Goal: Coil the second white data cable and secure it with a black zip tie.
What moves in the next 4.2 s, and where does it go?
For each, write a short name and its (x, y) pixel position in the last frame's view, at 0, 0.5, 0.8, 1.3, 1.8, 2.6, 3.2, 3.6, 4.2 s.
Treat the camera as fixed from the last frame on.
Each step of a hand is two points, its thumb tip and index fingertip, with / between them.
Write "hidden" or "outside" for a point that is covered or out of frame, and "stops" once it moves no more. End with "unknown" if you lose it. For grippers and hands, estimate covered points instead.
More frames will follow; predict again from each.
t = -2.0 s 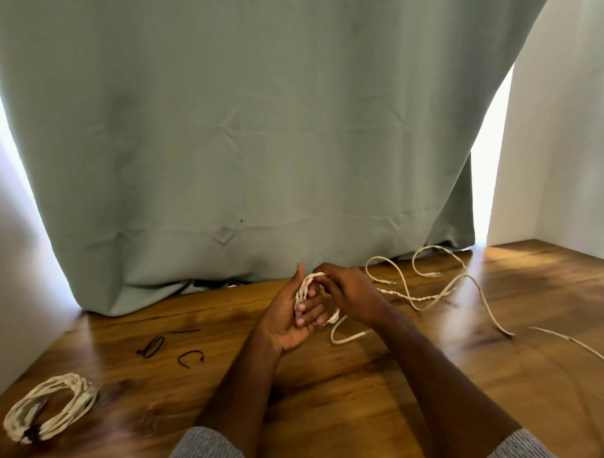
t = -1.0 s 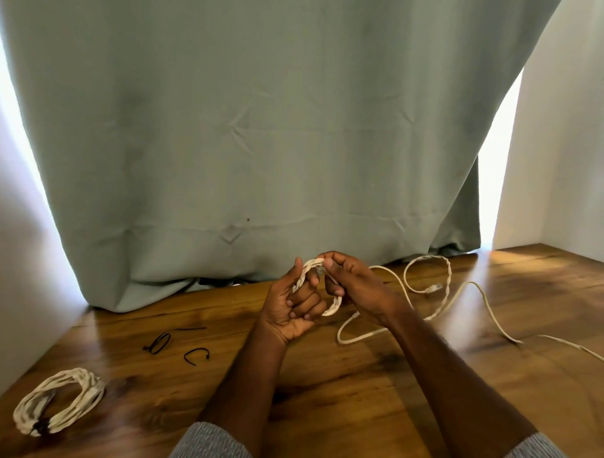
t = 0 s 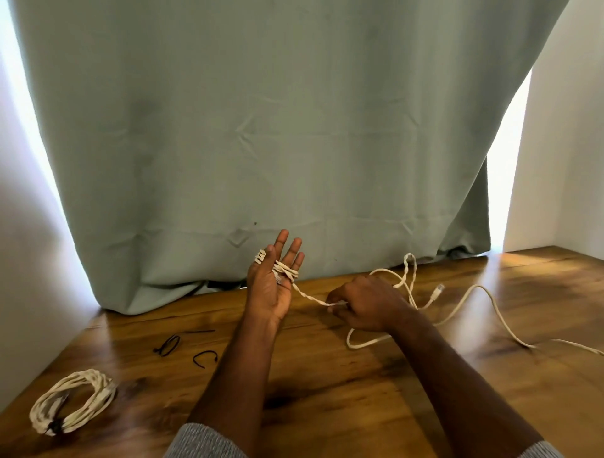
twisted white data cable: (281, 270) (321, 283) (337, 307) (331, 289) (320, 285) (284, 263) (270, 273) (302, 275) (321, 287)
left hand: (274, 245)/(281, 238) (326, 273)/(335, 292) (344, 289)/(344, 312) (315, 274)/(318, 292) (301, 265)/(318, 295) (255, 246)/(292, 242) (248, 245)/(262, 250) (310, 264)/(316, 279) (304, 258)/(312, 287)
right hand: (326, 302)/(321, 292) (328, 286)/(328, 277) (335, 281)/(329, 282) (334, 290)/(326, 290) (324, 264)/(328, 288) (355, 276)/(347, 270) (308, 294)/(314, 292) (308, 292)/(315, 284) (336, 264)/(325, 275)

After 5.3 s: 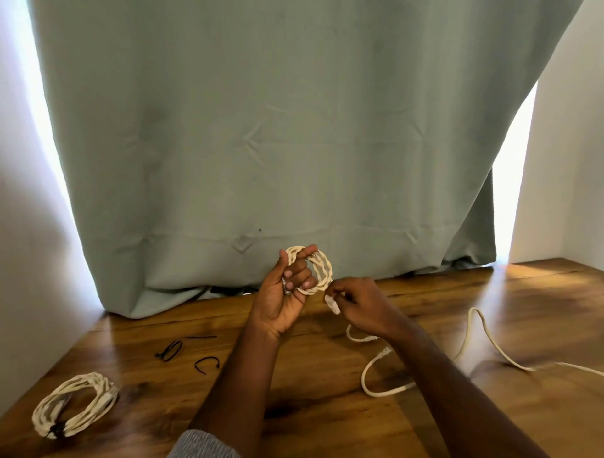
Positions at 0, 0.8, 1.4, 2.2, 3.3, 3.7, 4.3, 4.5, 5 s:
twisted white data cable: (309, 269) (308, 275) (321, 308) (168, 340) (220, 338) (303, 349) (291, 335) (285, 332) (290, 339)
long black zip tie: (173, 348) (173, 348) (173, 348) hidden (257, 316) (297, 303) (266, 290) (263, 305) (277, 301)
left hand: (287, 252)/(315, 250) (315, 275)/(320, 281) (313, 273)/(326, 307) (141, 321)/(148, 330) (205, 310)/(214, 310) (295, 314)/(299, 320) (279, 308)/(286, 311) (272, 305)/(278, 307) (282, 299)/(291, 305)
right hand: (333, 294)/(325, 304) (314, 297)/(310, 300) (312, 290)/(317, 294) (232, 334)/(225, 331) (267, 312)/(264, 307) (304, 309)/(304, 301) (303, 302)/(304, 286) (316, 298)/(308, 288) (289, 300)/(297, 292)

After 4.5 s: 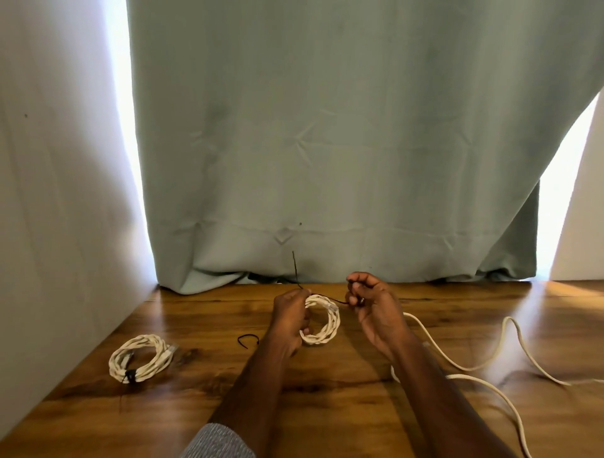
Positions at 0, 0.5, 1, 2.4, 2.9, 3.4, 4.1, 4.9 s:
twisted white data cable: (321, 320) (325, 327) (334, 327) (318, 299) (331, 308) (327, 309) (329, 307) (349, 326)
long black zip tie: (307, 291) (318, 288) (329, 291) (320, 309) (326, 292) (324, 289) (323, 291) (351, 290)
left hand: (311, 294)/(316, 296) (320, 289)/(328, 296) (331, 289)/(336, 297) (295, 284)/(299, 282) (319, 287)/(327, 297) (320, 288)/(330, 298) (321, 286)/(330, 296) (343, 295)/(349, 314)
right hand: (353, 291)/(347, 280) (328, 290)/(335, 284) (336, 298)/(336, 296) (323, 309)/(329, 325) (332, 304)/(327, 307) (333, 302)/(328, 301) (330, 297)/(327, 298) (345, 294)/(339, 299)

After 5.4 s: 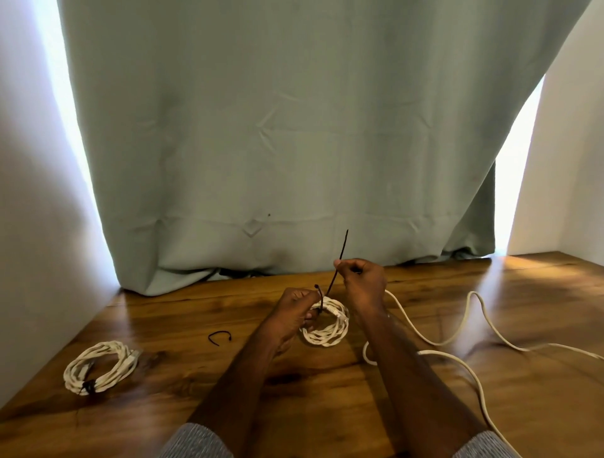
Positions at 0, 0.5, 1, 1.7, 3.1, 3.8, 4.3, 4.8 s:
twisted white data cable: (326, 322) (312, 320) (304, 323) (321, 318) (332, 323) (309, 317) (282, 302) (284, 303)
long black zip tie: (332, 281) (309, 285) (293, 293) (313, 289) (336, 288) (297, 292) (277, 292) (283, 289)
left hand: (323, 293)/(329, 308) (305, 291)/(308, 304) (295, 288)/(303, 301) (312, 281)/(318, 289) (328, 290)/(328, 300) (294, 289)/(302, 293) (270, 281)/(274, 287) (270, 281)/(275, 285)
right hand: (336, 261)/(335, 263) (304, 269)/(303, 269) (298, 295)/(294, 292) (312, 278)/(315, 275) (335, 272)/(340, 274) (293, 298)/(295, 291) (286, 313)/(281, 310) (287, 304)/(294, 298)

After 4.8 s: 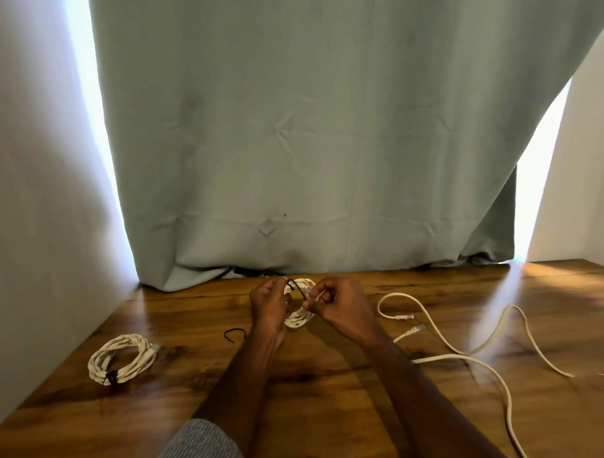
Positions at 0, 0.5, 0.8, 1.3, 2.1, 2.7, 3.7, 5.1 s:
twisted white data cable: (299, 303) (302, 304) (303, 300) (313, 293) (312, 301) (314, 312) (347, 331) (333, 323)
long black zip tie: (299, 290) (299, 288) (298, 287) (302, 299) (307, 292) (319, 298) (350, 315) (328, 289)
left hand: (286, 281)/(291, 286) (292, 282)/(297, 286) (293, 280)/(298, 287) (300, 278)/(303, 287) (302, 279)/(307, 286) (312, 285)/(316, 295) (350, 303)/(354, 313) (323, 291)/(332, 300)
right hand: (303, 304)/(310, 299) (303, 296)/(299, 302) (310, 284)/(299, 299) (306, 315)/(301, 319) (313, 298)/(333, 281) (326, 292)/(321, 299) (347, 311)/(338, 315) (329, 273)/(325, 279)

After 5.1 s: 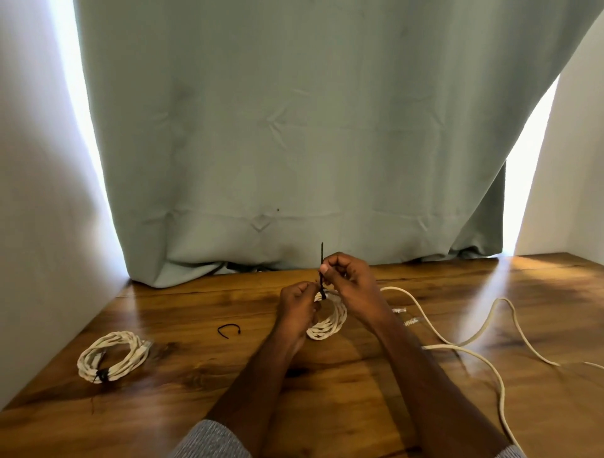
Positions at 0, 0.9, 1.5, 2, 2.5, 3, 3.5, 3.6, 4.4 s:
twisted white data cable: (327, 316) (302, 308) (304, 300) (305, 299) (308, 299) (326, 315) stops
long black zip tie: (322, 283) (300, 288) (300, 283) (301, 283) (304, 281) (325, 294) (337, 300) (336, 296) (333, 297)
left hand: (316, 285)/(325, 294) (293, 281)/(300, 288) (293, 276)/(301, 284) (292, 275)/(299, 285) (301, 273)/(308, 281) (322, 282)/(330, 290) (335, 291)/(341, 298) (333, 288)/(341, 293) (333, 289)/(339, 293)
right hand: (323, 267)/(319, 273) (306, 300)/(308, 296) (306, 292)/(299, 287) (306, 285)/(297, 291) (308, 285)/(320, 285) (327, 290)/(319, 297) (337, 285)/(332, 289) (339, 276)/(334, 281) (333, 275)/(329, 277)

